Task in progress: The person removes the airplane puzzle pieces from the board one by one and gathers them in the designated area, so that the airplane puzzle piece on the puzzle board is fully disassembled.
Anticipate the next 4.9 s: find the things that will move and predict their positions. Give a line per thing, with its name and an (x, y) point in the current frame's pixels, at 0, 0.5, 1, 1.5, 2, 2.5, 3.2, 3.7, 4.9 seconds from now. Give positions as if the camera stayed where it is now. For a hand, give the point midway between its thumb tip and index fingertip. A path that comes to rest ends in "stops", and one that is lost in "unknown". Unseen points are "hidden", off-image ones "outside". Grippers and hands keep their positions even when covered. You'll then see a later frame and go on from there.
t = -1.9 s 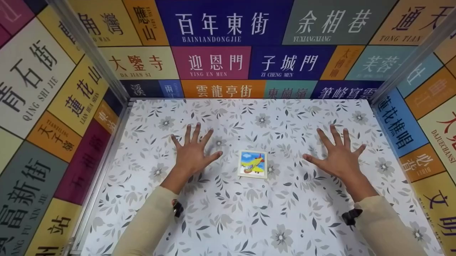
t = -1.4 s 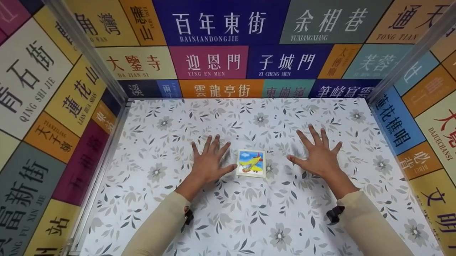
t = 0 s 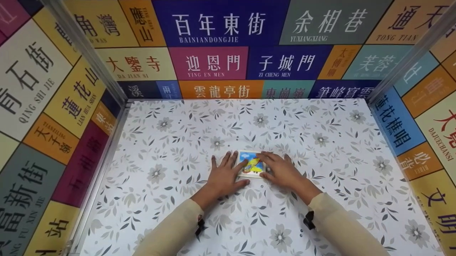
right hand: (263, 161) (264, 159) (257, 156) (251, 152) stops

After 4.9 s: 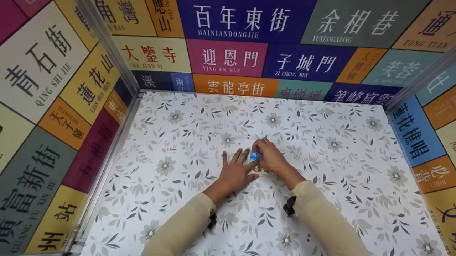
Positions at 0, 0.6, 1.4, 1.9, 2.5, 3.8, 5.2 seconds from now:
blue puzzle piece with white cloud: (254, 154) (253, 155) (255, 154) (261, 153) (286, 155) (293, 154) (293, 155)
right hand: (262, 150) (258, 151) (258, 151) (266, 148) (292, 151) (297, 156) (265, 152)

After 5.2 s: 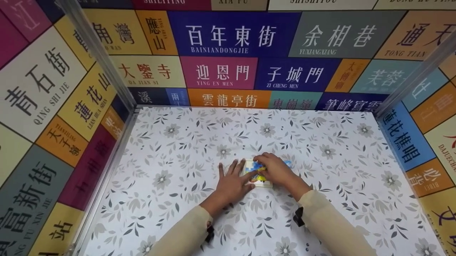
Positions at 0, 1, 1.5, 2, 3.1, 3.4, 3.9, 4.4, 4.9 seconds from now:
sky-blue puzzle piece: (256, 165) (256, 166) (256, 166) (256, 166) (256, 165) (263, 164) (291, 163) (302, 167) (298, 165)
right hand: (260, 162) (261, 164) (261, 165) (260, 165) (262, 163) (269, 160) (297, 161) (310, 166) (305, 163)

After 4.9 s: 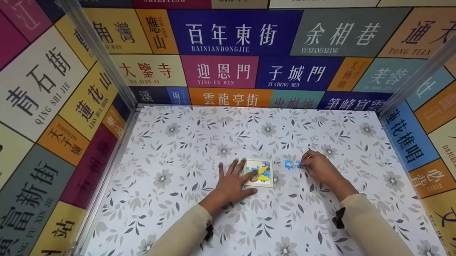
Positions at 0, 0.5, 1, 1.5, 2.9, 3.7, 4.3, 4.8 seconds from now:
right hand: (306, 163) (306, 163) (306, 165) (305, 162) (269, 161) stops

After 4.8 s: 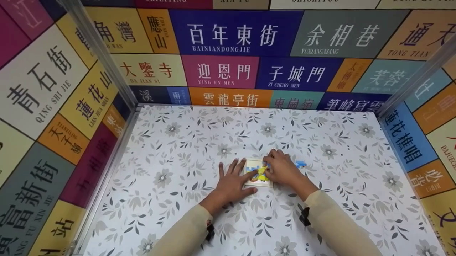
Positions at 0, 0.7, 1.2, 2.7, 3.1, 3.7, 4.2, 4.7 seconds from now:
blue puzzle piece with yellow and red airplane tail: (266, 165) (274, 168) (292, 166) (313, 165) stops
right hand: (268, 163) (277, 163) (294, 162) (316, 163) (316, 164) (315, 162) (295, 159) (271, 165)

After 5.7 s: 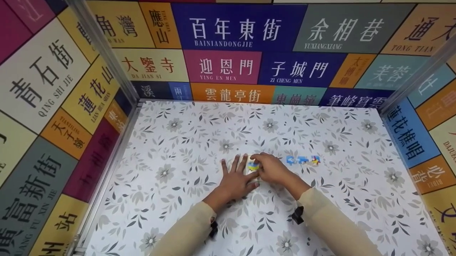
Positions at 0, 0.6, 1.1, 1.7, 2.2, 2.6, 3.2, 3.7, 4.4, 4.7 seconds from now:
blue and yellow puzzle piece with airplane wing: (253, 166) (253, 166) (252, 166) (252, 166) (252, 164) (251, 162) (254, 160) (269, 166) (290, 172) (292, 173)
right hand: (260, 160) (260, 160) (259, 161) (257, 160) (256, 161) (258, 162) (257, 158) (275, 164) (296, 173) (297, 175)

